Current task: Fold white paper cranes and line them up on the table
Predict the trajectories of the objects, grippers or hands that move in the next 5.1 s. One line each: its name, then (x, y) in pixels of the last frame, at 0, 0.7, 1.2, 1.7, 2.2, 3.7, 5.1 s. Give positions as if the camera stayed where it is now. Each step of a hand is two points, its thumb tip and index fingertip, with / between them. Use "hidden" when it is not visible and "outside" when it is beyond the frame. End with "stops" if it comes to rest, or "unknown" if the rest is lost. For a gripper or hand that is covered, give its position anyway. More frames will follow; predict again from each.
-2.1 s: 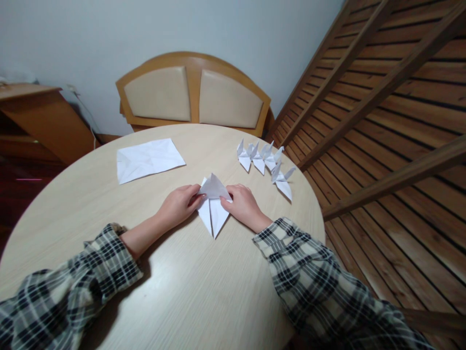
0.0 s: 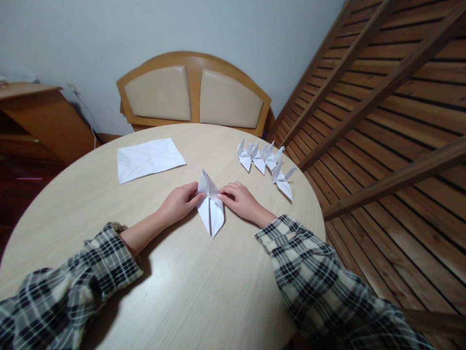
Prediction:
left hand: (204, 195)/(196, 200) (205, 196)/(196, 201) (213, 207)/(201, 199) (212, 208)/(209, 181) (214, 208)/(213, 181) (207, 215)/(214, 206) (206, 252)/(214, 233)
right hand: (217, 196)/(216, 198) (216, 193)/(220, 199) (215, 200)/(219, 200) (214, 197)/(221, 201) (217, 193)/(225, 201) (209, 204)/(208, 191) (212, 191)/(209, 182)

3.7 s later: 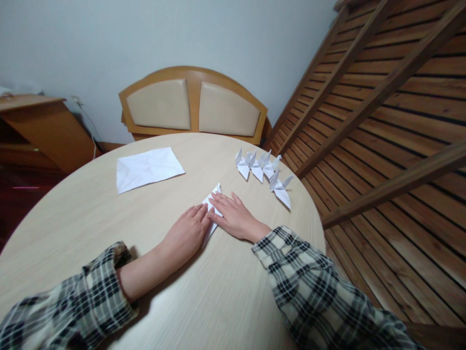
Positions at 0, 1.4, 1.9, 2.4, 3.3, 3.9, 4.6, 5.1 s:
left hand: (205, 225)/(212, 216) (204, 265)/(212, 244) (202, 278)/(206, 254) (209, 242)/(217, 241) (222, 246)/(227, 223) (221, 245)/(227, 223) (210, 223)/(216, 213) (207, 214)/(207, 210)
right hand: (206, 214)/(206, 201) (210, 201)/(207, 191) (210, 204)/(208, 191) (210, 203)/(209, 191) (222, 196)/(213, 190) (225, 195)/(214, 190) (225, 195)/(221, 195) (226, 204)/(212, 203)

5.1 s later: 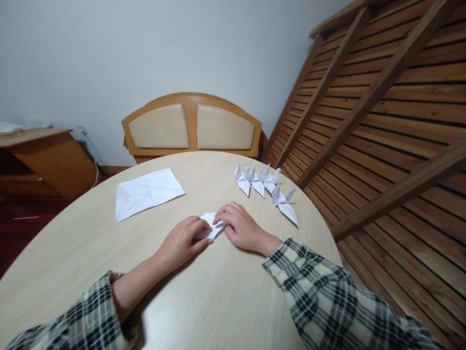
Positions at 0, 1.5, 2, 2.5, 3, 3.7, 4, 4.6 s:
left hand: (210, 238)/(209, 233) (207, 231)/(210, 234) (200, 229)/(208, 227) (193, 232)/(210, 227) (198, 231)/(213, 228) (213, 246)/(214, 234) (211, 247)/(213, 233) (216, 249)/(211, 232)
right hand: (228, 226)/(214, 226) (218, 230)/(218, 231) (220, 227)/(221, 230) (222, 226)/(221, 227) (223, 226)/(221, 227) (223, 224)/(222, 227) (223, 222)/(223, 222) (218, 226)/(222, 222)

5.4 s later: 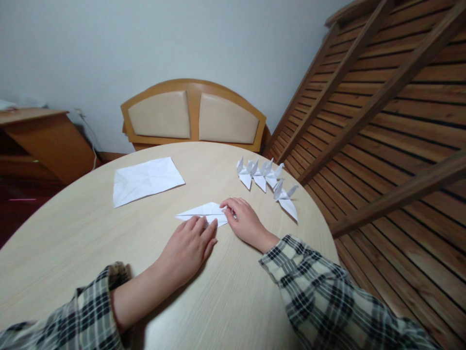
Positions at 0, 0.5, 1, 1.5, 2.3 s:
left hand: (215, 239)/(217, 222) (214, 238)/(216, 225) (213, 238)/(214, 228) (212, 229)/(208, 227) (203, 228)/(214, 222)
right hand: (226, 209)/(220, 210) (230, 215)/(212, 210) (228, 215)/(214, 215) (231, 214)/(217, 216) (230, 215)/(218, 219)

